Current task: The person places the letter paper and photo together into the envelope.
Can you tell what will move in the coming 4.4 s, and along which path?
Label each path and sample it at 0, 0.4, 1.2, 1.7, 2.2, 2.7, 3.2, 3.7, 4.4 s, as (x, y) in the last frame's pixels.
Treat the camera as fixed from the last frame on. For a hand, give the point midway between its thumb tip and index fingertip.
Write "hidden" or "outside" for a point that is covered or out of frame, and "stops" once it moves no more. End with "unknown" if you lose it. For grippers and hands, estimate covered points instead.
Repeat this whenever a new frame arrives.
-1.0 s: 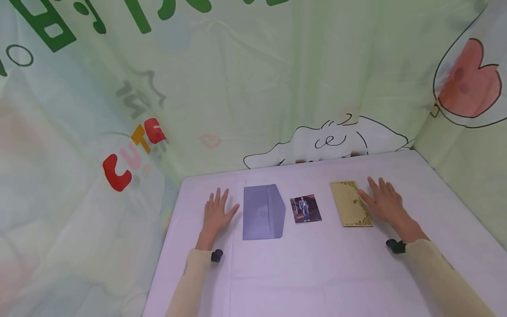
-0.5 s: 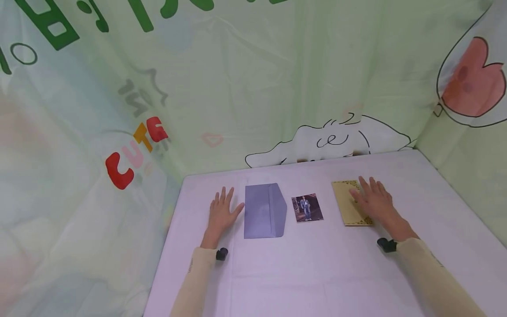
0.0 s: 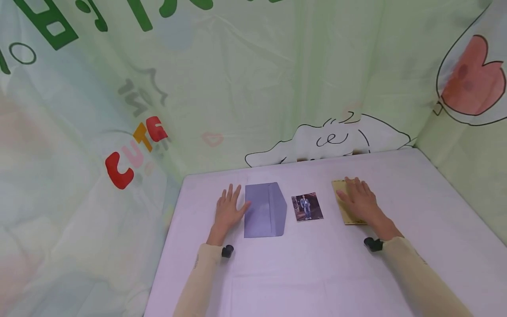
left hand: (256, 194) (261, 194) (271, 198) (276, 198) (277, 198) (281, 200) (281, 201) (280, 198) (278, 210)
right hand: (354, 185) (342, 186) (315, 195) (301, 198) (291, 202) (287, 205) stops

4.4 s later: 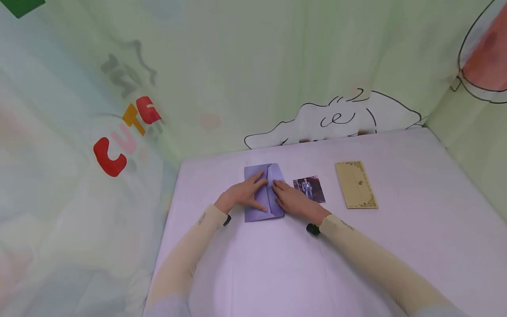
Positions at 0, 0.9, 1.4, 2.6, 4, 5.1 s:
right hand: (286, 192) (289, 192) (298, 190) (325, 177) (333, 174) (327, 172)

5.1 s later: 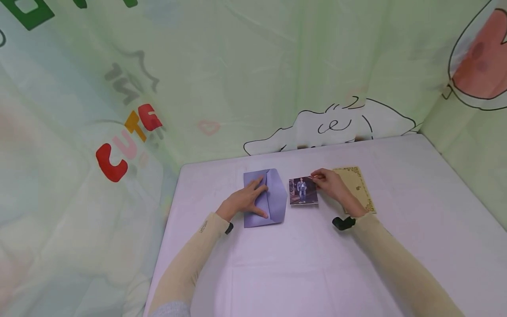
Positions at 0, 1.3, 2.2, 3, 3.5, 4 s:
small photo: (303, 191) (289, 195) (279, 197) (272, 199) (269, 200) hidden
right hand: (324, 177) (309, 180) (296, 182) (286, 184) (281, 187) (278, 187)

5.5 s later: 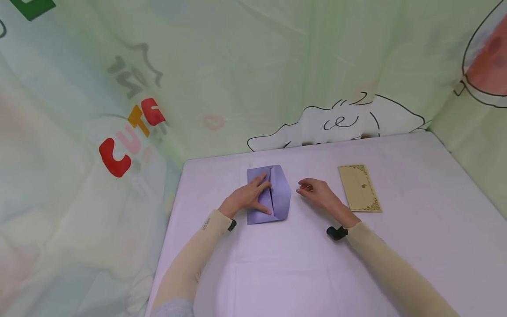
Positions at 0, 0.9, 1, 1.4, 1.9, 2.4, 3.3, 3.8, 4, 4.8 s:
tan decorated letter paper: (360, 188) (360, 188) (360, 188) (359, 188) (360, 189) (359, 189) (348, 187) (339, 186) (336, 185) (323, 186)
right hand: (309, 187) (359, 179) (365, 180) (370, 179) (369, 180) (381, 178) (369, 174) (360, 173) (356, 172) (344, 173)

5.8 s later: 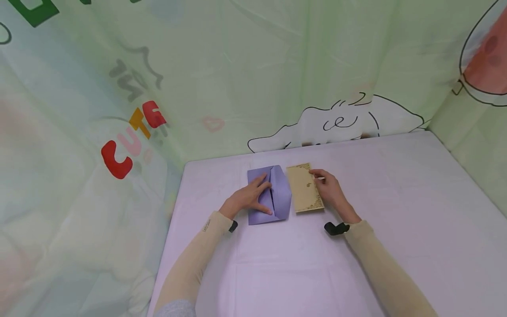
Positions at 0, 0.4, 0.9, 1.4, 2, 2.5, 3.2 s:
tan decorated letter paper: (305, 188) (297, 189) (290, 190) (280, 191) (275, 193) (273, 196) (272, 197)
right hand: (325, 174) (317, 175) (308, 176) (298, 178) (289, 180) (283, 183) (281, 184)

